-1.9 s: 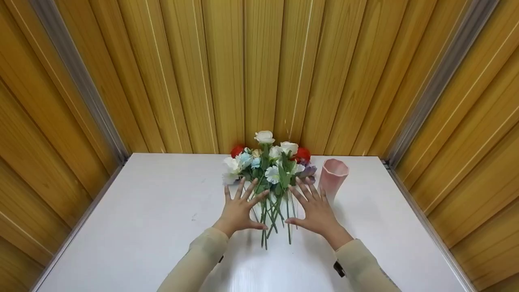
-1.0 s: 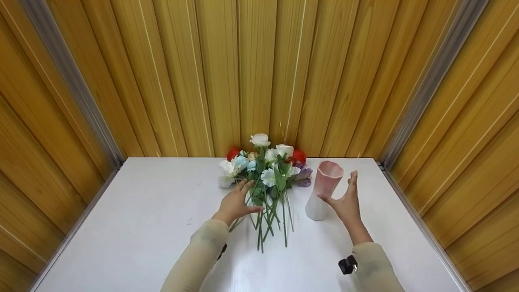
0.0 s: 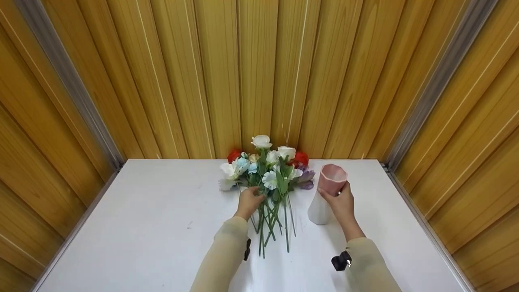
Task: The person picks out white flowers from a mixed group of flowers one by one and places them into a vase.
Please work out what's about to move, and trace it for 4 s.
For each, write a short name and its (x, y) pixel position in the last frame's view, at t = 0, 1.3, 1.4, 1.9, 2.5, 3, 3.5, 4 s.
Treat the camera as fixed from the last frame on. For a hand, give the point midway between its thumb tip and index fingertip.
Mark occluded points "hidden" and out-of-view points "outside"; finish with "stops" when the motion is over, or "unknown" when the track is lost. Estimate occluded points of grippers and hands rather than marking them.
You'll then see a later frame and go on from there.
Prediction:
white rose with leafy stem: (261, 144) (261, 145) (260, 144) (260, 141) (259, 136) (257, 127) (269, 116) (282, 98)
left hand: (267, 194) (271, 198) (270, 198) (269, 195) (269, 194) (270, 190) (273, 183) (280, 172)

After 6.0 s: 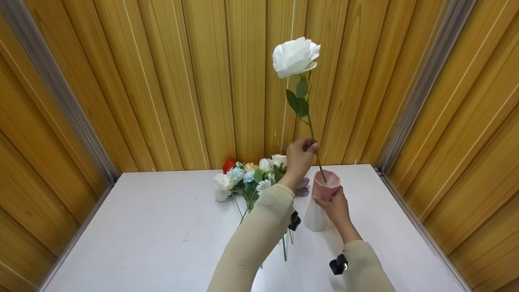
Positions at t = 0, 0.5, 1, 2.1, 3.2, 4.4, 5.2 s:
white rose with leafy stem: (296, 62) (309, 81) (333, 92) (363, 114) (364, 123) (381, 147) (378, 151)
left hand: (322, 147) (327, 162) (333, 172) (338, 180) (339, 181) (343, 190) (341, 192)

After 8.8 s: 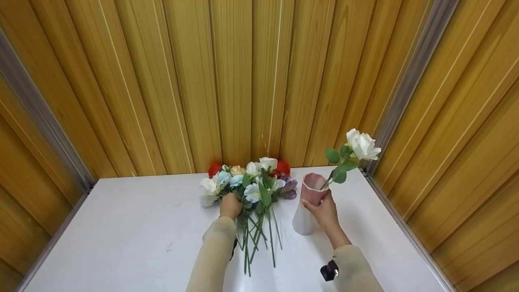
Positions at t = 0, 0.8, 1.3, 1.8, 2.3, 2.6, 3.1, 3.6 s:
white rose with leafy stem: (253, 169) (253, 170) (250, 167) (248, 154) (245, 138) (249, 122) (253, 117) hidden
left hand: (244, 209) (242, 207) (242, 205) (239, 197) (239, 186) (244, 171) (250, 165) unknown

